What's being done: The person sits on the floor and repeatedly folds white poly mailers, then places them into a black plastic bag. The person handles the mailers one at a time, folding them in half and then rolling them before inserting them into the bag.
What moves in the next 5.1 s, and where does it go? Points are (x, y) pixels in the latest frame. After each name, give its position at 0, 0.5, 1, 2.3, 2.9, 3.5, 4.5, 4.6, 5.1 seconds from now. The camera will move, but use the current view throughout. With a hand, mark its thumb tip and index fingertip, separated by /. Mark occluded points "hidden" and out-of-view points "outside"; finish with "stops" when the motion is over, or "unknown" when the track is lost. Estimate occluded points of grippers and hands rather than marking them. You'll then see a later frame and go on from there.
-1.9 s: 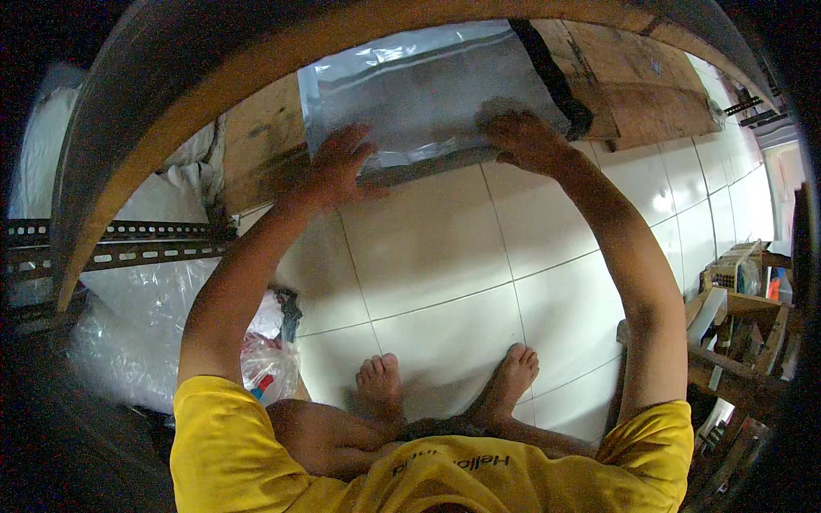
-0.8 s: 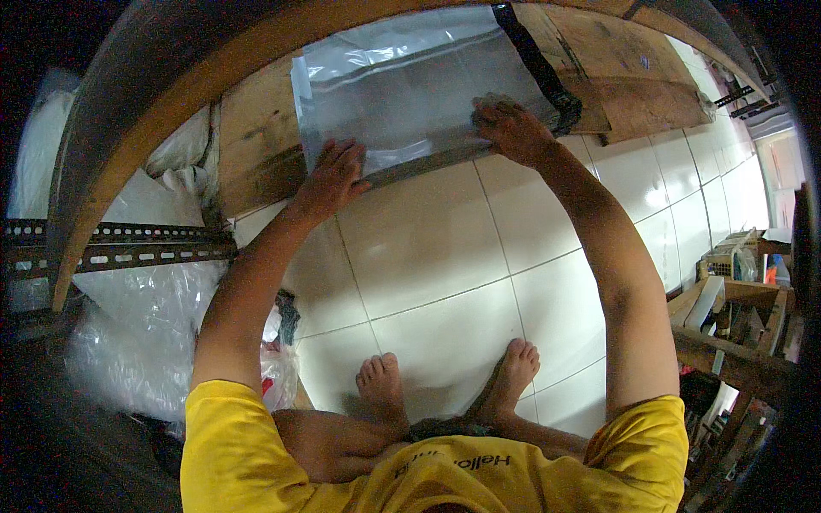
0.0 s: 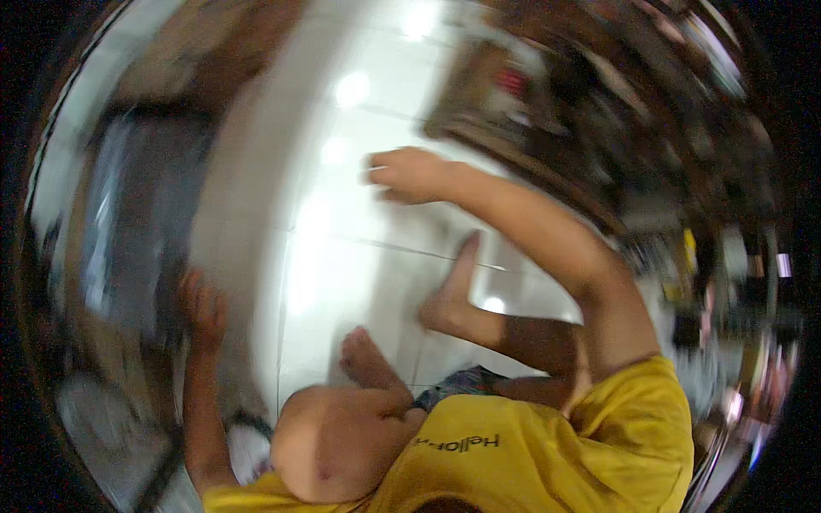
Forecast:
bundle of white poly mailers: hidden hidden hidden (591, 430) (589, 437) (595, 436) (597, 446) (595, 461) (639, 403)
left hand: (217, 294)/(209, 285) (267, 239)/(261, 239) (298, 235)/(293, 222) (259, 213)/(259, 203) (265, 226)/(265, 211) (266, 223)/(270, 213) (268, 196)/(271, 187) (312, 171)/(323, 157) (642, 408)/(663, 353)
right hand: (384, 198)/(372, 182) (475, 246)/(485, 230) (606, 436)/(604, 439) (568, 449)/(587, 451) (576, 452)/(580, 461) (590, 443)/(575, 448) (606, 453)/(600, 439) (598, 476)/(594, 461) (558, 440)/(584, 417)

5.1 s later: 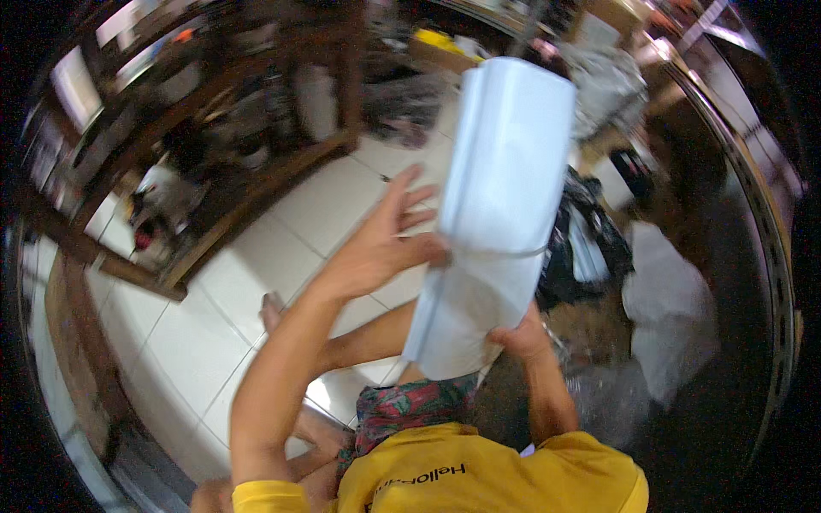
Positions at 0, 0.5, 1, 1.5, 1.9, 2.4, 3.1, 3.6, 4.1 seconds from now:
bundle of white poly mailers: (494, 218) (246, 300) (213, 353) (233, 331) (218, 339) (174, 357) (185, 344) (192, 349) (205, 352)
thin white tie strip: (498, 253) (233, 349) (218, 392) (225, 379) (232, 369) (239, 357) (231, 362) (404, 261) (683, 357)
left hand: (450, 243)/(425, 170) (258, 349)/(196, 310) (235, 387)/(182, 356) (253, 370)/(202, 359) (209, 372)/(162, 309) (197, 343)/(145, 316) (201, 328)/(157, 305) (199, 332)/(150, 296) (169, 342)/(148, 300)
right hand: (483, 330)/(496, 278) (271, 350)/(246, 297) (244, 368)/(220, 315) (268, 390)/(245, 353) (263, 366)/(245, 333) (243, 370)/(247, 351) (236, 355)/(242, 359) (543, 257)/(541, 283) (723, 374)/(716, 376)

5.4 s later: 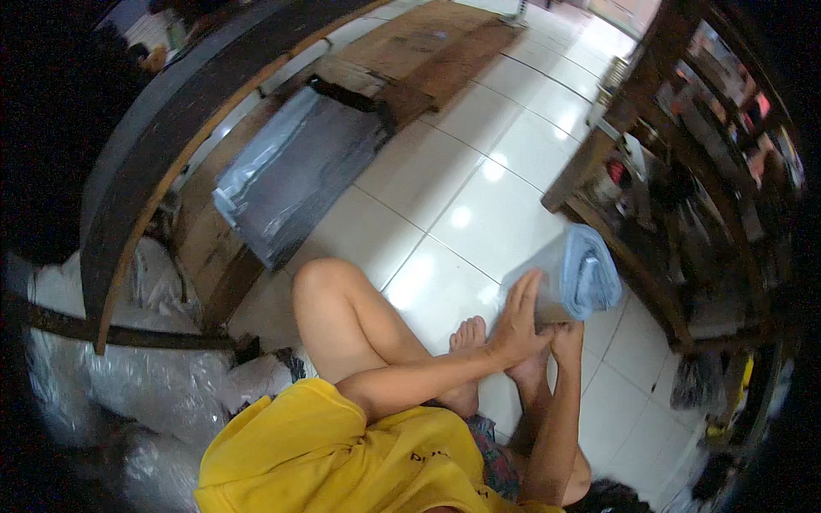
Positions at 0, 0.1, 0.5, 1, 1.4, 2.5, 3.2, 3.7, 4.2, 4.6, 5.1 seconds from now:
bundle of white poly mailers: (564, 276) (564, 276) (563, 276) (567, 272) (558, 334) (545, 374) (549, 379) (548, 371) (525, 337) stops
left hand: (550, 326)/(533, 270) (552, 326)/(539, 267) (543, 298)/(534, 260) (548, 278)/(542, 248) (539, 317)/(548, 307) (534, 340)/(531, 324) (523, 349)/(533, 337) (506, 335)/(511, 324) (497, 308)/(487, 289) (494, 309)/(481, 291) (496, 306)/(490, 294)
right hand: (547, 315)/(560, 291) (554, 310)/(563, 290) (548, 292)/(561, 282) (575, 298)/(603, 284) (598, 352)/(609, 331) (582, 388)/(601, 370) (599, 395)/(612, 381) (593, 389)/(602, 378) (570, 353)/(594, 351) (537, 341)/(582, 338) (545, 352)/(585, 331)

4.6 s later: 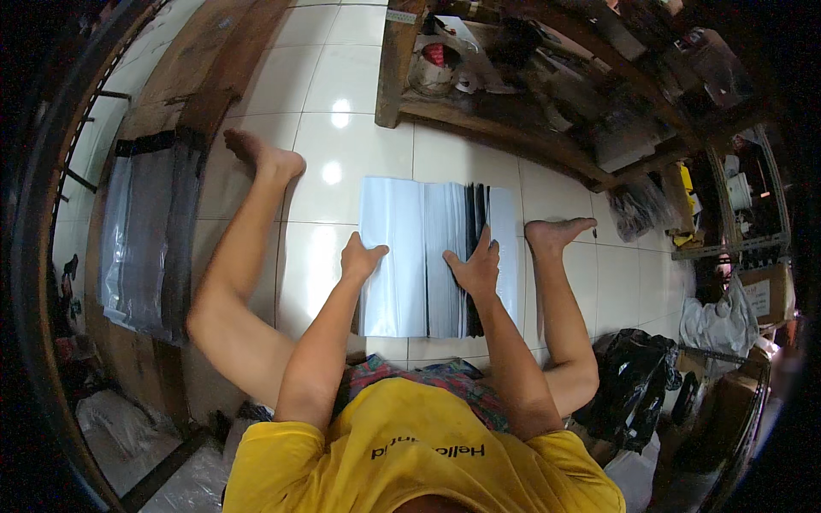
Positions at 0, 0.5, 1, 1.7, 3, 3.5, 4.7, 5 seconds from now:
left hand: (387, 251)/(365, 240) (385, 248)/(375, 238) (377, 239)/(366, 231) (377, 241)/(367, 233) (371, 243)/(362, 232) (369, 244)/(358, 237) (414, 280)/(411, 243) (402, 280)/(390, 238)
right hand: (445, 257)/(490, 229) (462, 261)/(488, 221) (558, 260)/(569, 240) (424, 268)/(413, 233) (486, 262)/(509, 241) (495, 225)/(521, 211) (405, 282)/(424, 245) (488, 277)/(509, 255)

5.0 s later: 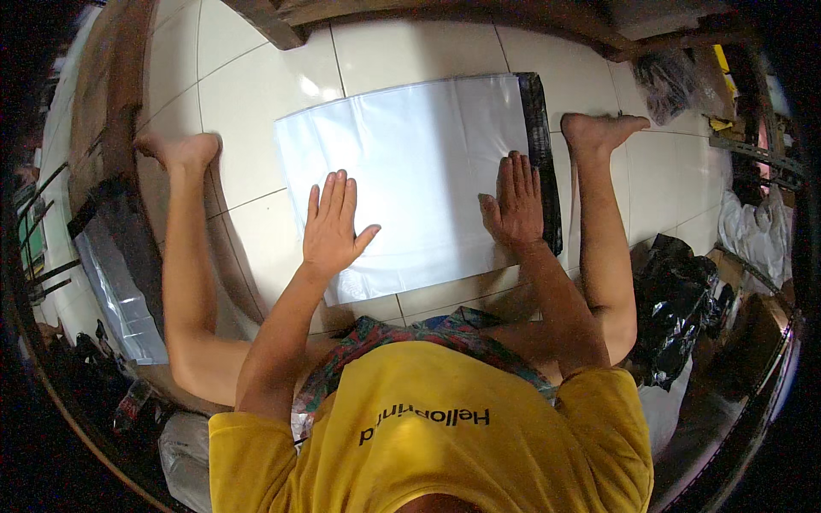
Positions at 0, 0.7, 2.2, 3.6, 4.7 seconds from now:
left hand: (375, 224)/(347, 179) (351, 223)/(335, 181) (414, 291)/(423, 256) (415, 286)/(419, 248) (391, 276)/(391, 257)
right hand: (485, 194)/(509, 159) (471, 233)/(489, 194) (393, 92)/(400, 88) (412, 208)/(402, 187) (437, 262)/(431, 254)

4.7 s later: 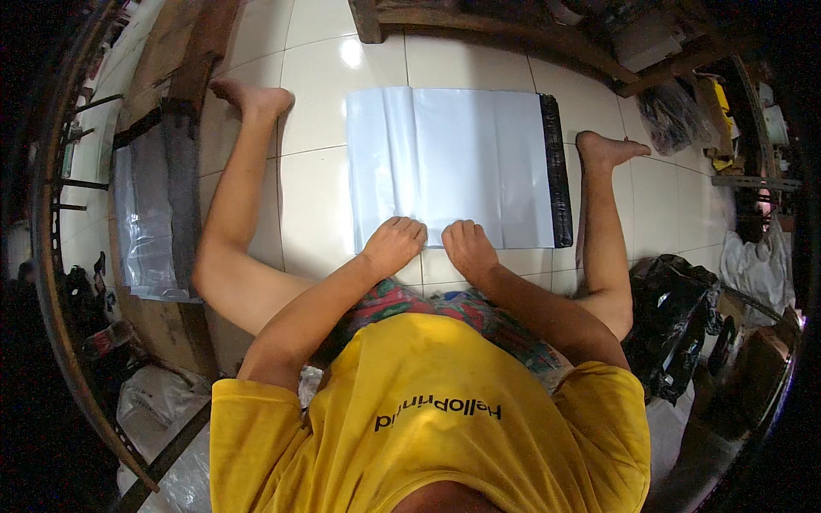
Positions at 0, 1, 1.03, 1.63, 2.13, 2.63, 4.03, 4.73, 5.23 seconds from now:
bundle of white poly mailers: (458, 167) (459, 166) (454, 166) (448, 161) (453, 159) (452, 156) (451, 150) stops
left hand: (414, 249)/(418, 231) (394, 241)/(399, 217) (393, 240)/(398, 216) (402, 231)/(399, 227) (399, 234)/(396, 229) (398, 233)/(394, 226) (351, 191)/(338, 191) (351, 194)/(346, 181) (377, 217)/(380, 189)
right hand: (458, 242)/(455, 233) (441, 243)/(430, 227) (442, 242)/(431, 227) (444, 231)/(435, 218) (476, 232)/(468, 219) (543, 235)/(536, 217) (543, 197)/(551, 170) (539, 210)/(522, 179) (552, 212)/(541, 180)

